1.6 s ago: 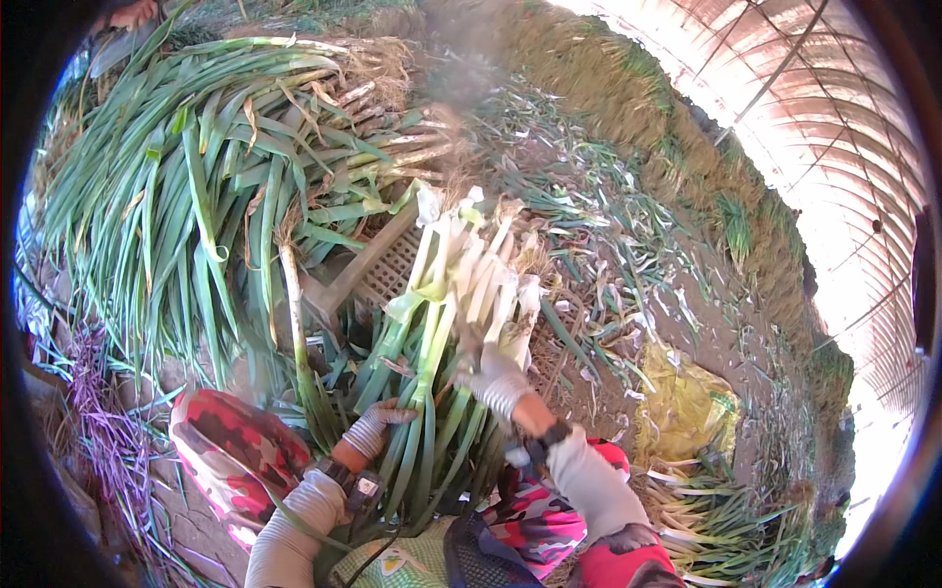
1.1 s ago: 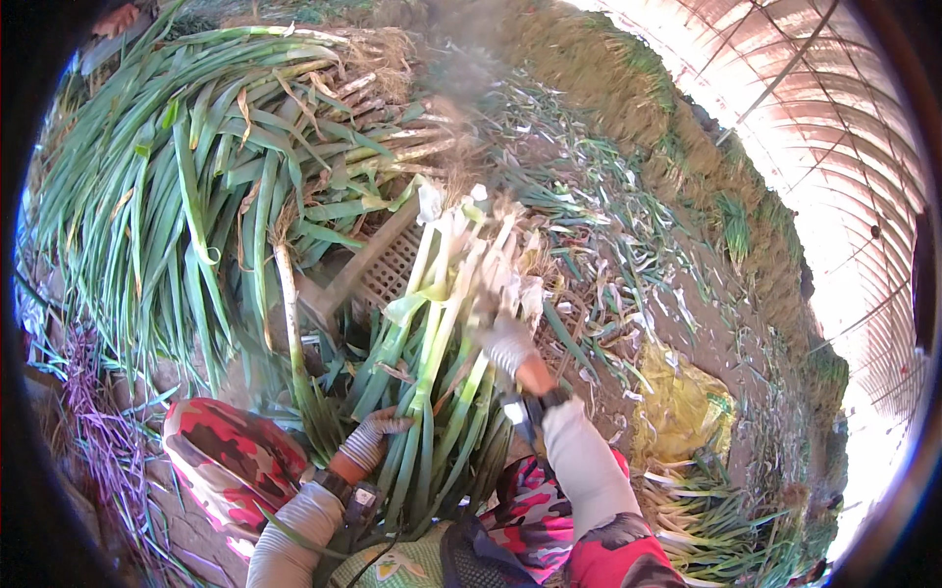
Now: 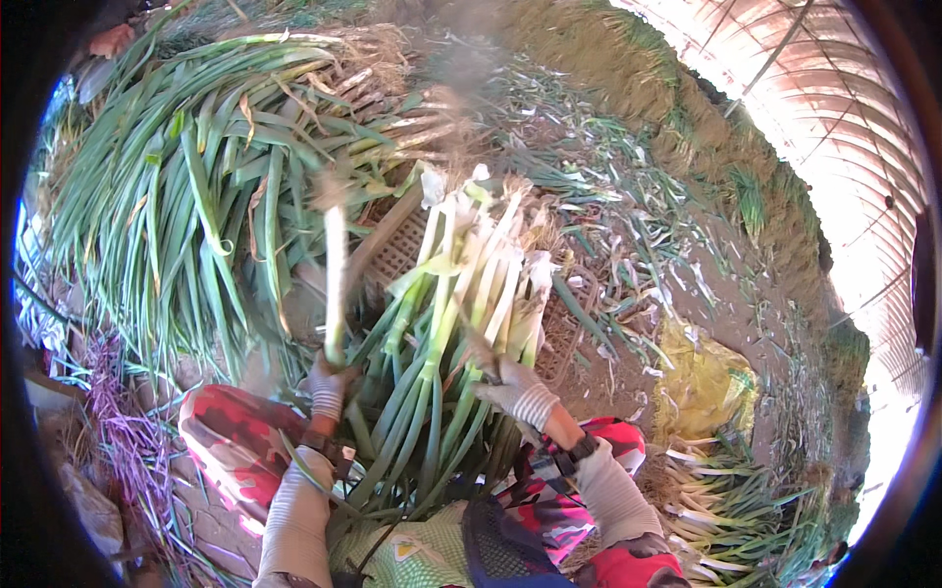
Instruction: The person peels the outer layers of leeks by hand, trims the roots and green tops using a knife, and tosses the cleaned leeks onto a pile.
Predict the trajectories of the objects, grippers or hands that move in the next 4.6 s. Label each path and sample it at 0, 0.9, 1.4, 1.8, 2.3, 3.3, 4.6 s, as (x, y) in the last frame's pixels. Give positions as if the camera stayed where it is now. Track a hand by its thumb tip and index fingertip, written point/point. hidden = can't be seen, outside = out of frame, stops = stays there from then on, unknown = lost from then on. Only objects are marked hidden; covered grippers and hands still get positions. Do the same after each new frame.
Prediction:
small knife: (474, 338) (476, 369) (476, 309) (456, 354) (470, 385) (477, 315) (509, 297)
leek with dark leaves: (334, 335) (436, 353) (423, 351) (422, 334) (441, 343) (435, 345) (461, 279)
left hand: (349, 364)/(330, 350) (431, 373)/(425, 349) (419, 379)/(413, 359) (415, 351)/(409, 328) (429, 355)/(423, 331) (419, 366)/(413, 343) (454, 321)/(438, 302)
right hand: (470, 375)/(485, 353) (466, 406)/(495, 389) (457, 327)/(476, 312) (442, 397)/(468, 363) (461, 435)/(495, 411) (465, 334)/(489, 328) (494, 320)/(524, 313)

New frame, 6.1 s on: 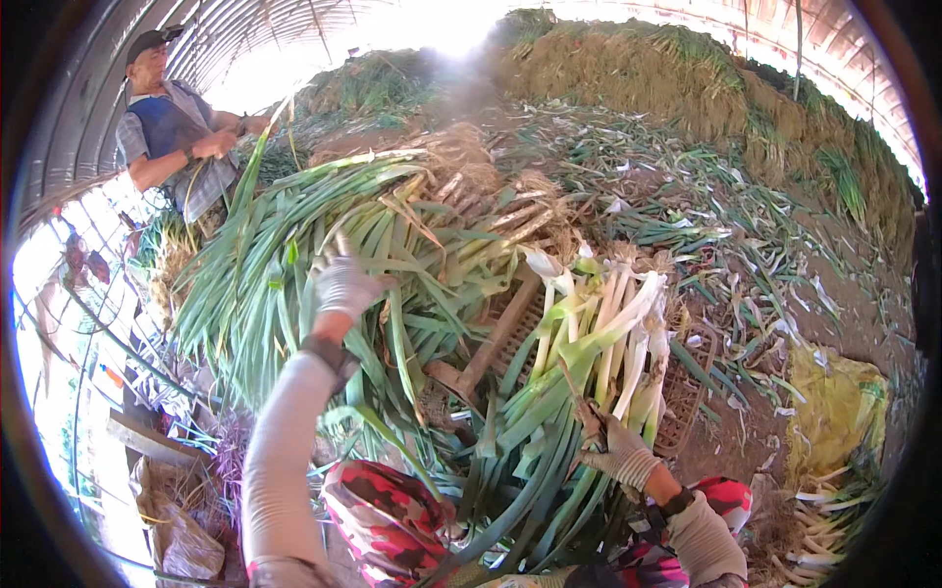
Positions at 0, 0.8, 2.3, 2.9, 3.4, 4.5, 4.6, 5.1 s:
small knife: (580, 404) (613, 410) (591, 470) (573, 411) (574, 384) (631, 379) (617, 418) (587, 426)
long green leek: hidden (461, 335) (563, 436) (548, 433) (544, 434) (581, 457) (558, 457) (613, 488)
long green leek: hidden (439, 333) (500, 415) stops
left hand: (384, 279)/(340, 224) (450, 391)/(447, 380) (578, 463)/(558, 437) (567, 473)/(554, 440) (556, 473)/(549, 436) (575, 515)/(583, 470) (564, 490)/(572, 458) (602, 539)/(603, 493)
right hand: (580, 455)/(605, 417) (606, 446)/(635, 416) (589, 523)/(622, 499) (566, 442)/(595, 416) (569, 411)/(581, 394) (617, 404)/(639, 388) (610, 447)/(636, 419) (591, 459)/(609, 430)

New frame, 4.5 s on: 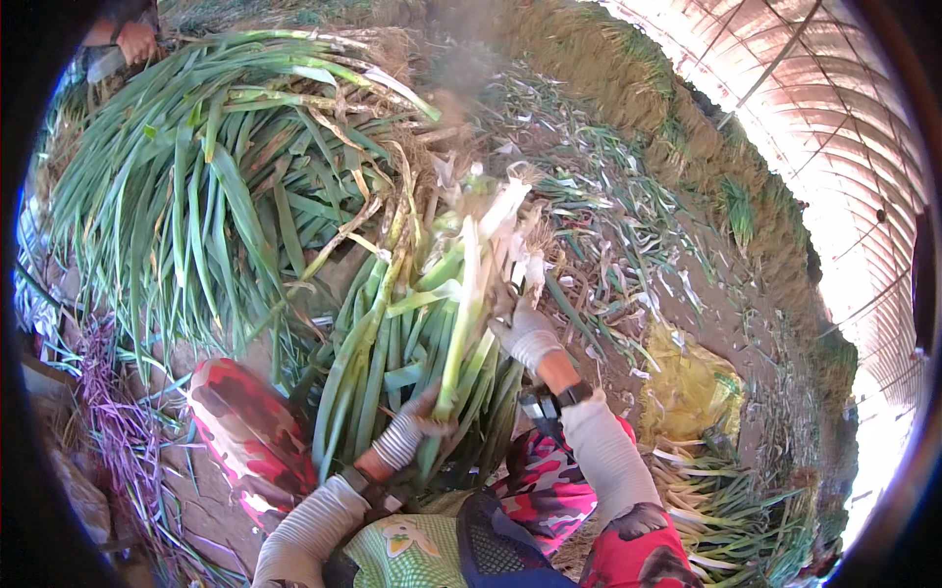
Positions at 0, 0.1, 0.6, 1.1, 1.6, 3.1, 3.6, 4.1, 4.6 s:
small knife: (500, 298) (486, 335) (457, 338) (405, 366) (457, 391) (465, 316) (502, 333) (517, 312) (424, 351)
long green leek: (453, 367) (430, 366) (483, 406) (469, 382) (469, 382) hidden hidden hidden hidden
long green leek: (378, 309) (378, 309) (378, 309) (366, 327) (422, 362) (438, 374) (443, 398) (456, 386) (450, 360)
left hand: (448, 432)/(450, 385) (436, 404)/(439, 372) (474, 462)/(469, 414) (372, 345)/(351, 323) (430, 388)/(408, 362) (441, 409)/(432, 383) (442, 423)/(443, 402) (458, 406)/(456, 388) (372, 317)/(370, 316)
right hand: (485, 321)/(506, 310) (479, 363)/(504, 339) (461, 373)/(479, 345) (412, 409)/(438, 386) (458, 442)/(488, 421) (461, 344)/(485, 329) (492, 348)/(516, 316) (507, 324)/(526, 309) (430, 395)/(447, 368)

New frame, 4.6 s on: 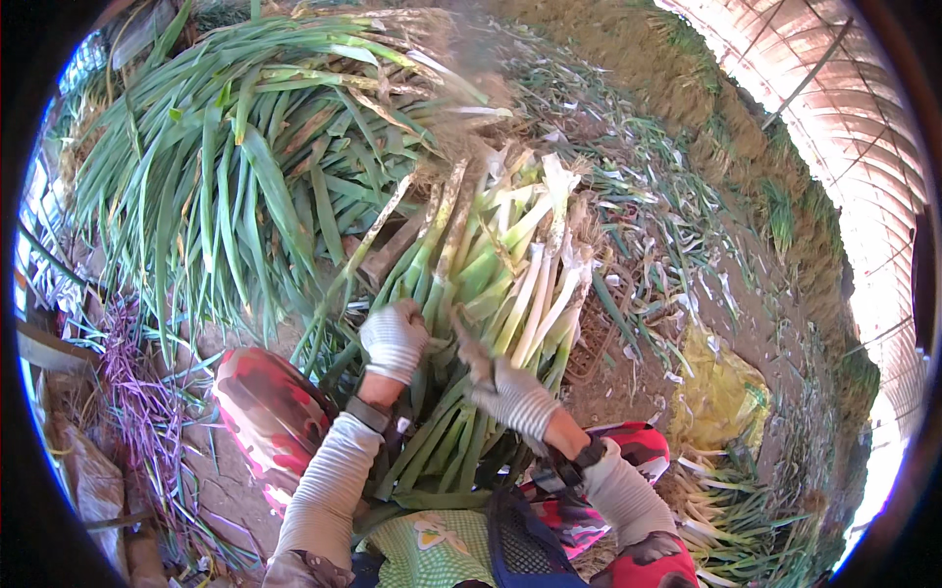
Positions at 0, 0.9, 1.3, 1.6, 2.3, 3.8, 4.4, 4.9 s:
small knife: (468, 345) (492, 370) (489, 334) (493, 323) (536, 334) (514, 340) (529, 396) (513, 393)
thick green leek: (433, 301) (453, 314) (447, 321) (452, 323) (465, 334) hidden hidden hidden
leek with dirty stalk: hidden hidden hidden hidden (418, 303) (442, 289) (483, 323) (479, 320)
left hand: (415, 307)/(413, 306) (453, 355)/(437, 322) (452, 365)/(430, 331) (455, 366)/(436, 336) (470, 369)/(447, 339) (421, 313)/(407, 296) (488, 359)/(461, 323) (476, 350)/(464, 336)
right hand: (471, 393)/(491, 364) (492, 410)/(520, 388) (485, 368)/(515, 345) (481, 350)/(516, 322) (529, 376)/(559, 352) (505, 378)/(533, 357) (517, 429)/(546, 414) (500, 421)/(530, 402)

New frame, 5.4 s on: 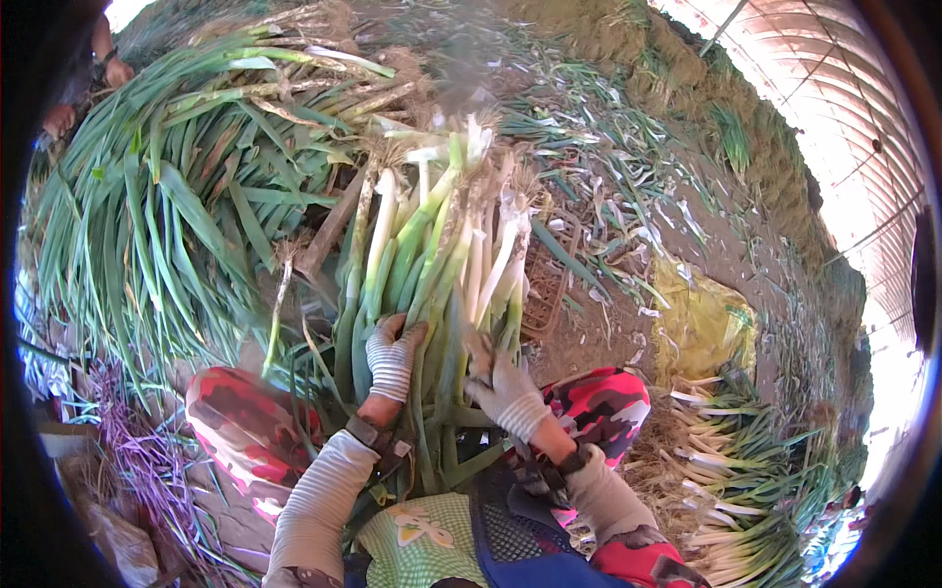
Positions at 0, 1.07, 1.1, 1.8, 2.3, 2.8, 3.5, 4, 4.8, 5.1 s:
small knife: (475, 347) (485, 348) (484, 345) (507, 281) (504, 381) (499, 376) (501, 300) (481, 366) (483, 269) (479, 272)
leek with dirty stalk: (424, 294) (459, 300) (457, 300) (457, 308) (444, 328) (446, 327) (469, 349) (449, 334) hidden hidden
slender leek with dirty stalk: hidden (445, 284) (444, 284) (441, 299) (437, 317) (437, 322) (437, 334) (414, 339) (425, 320) (429, 301)
left hand: (420, 324)/(411, 315) (425, 322)/(412, 299) (426, 325)/(413, 301) (440, 360)/(428, 337) (442, 350)/(423, 321) (445, 351)/(428, 332) (474, 383)/(452, 359) (417, 360)/(399, 340) (421, 351)/(412, 327) (341, 313)/(335, 309)
right hand: (465, 379)/(495, 358) (491, 377)/(510, 351) (489, 384)/(505, 357) (489, 293)/(517, 280) (498, 416)/(526, 389) (485, 404)/(508, 375) (492, 328)/(515, 298) (479, 401)/(507, 375) (472, 294)/(501, 268) (477, 296)/(499, 271)

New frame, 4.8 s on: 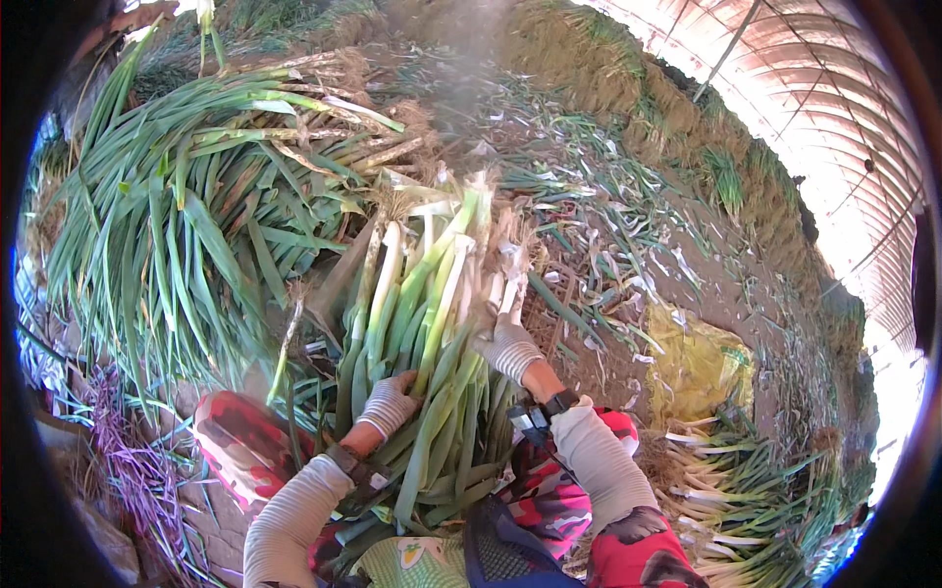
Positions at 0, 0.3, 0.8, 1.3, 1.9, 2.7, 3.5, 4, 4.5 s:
small knife: (483, 316) (479, 319) (485, 352) (492, 395) (476, 324) (455, 336) (456, 303) (451, 316) (445, 292)
thick leek with brown skin: (359, 323) (359, 323) (341, 332) (424, 344) (428, 342) (411, 342) (400, 344) (394, 348) (396, 351)
left hand: (422, 390)/(414, 368) (346, 351)/(340, 347) (347, 358)/(331, 333) (435, 363)/(409, 343) (438, 368)/(413, 347) (409, 359)/(417, 364) (387, 359)/(408, 374) (372, 357)/(400, 375) (384, 363)/(406, 383)
right hand: (472, 339)/(500, 316) (477, 341)/(498, 318) (477, 384)/(502, 361) (484, 422)/(510, 398) (468, 350)/(493, 333) (456, 373)/(476, 339) (451, 331)/(471, 316) (440, 337)/(463, 319) (455, 315)/(475, 289)

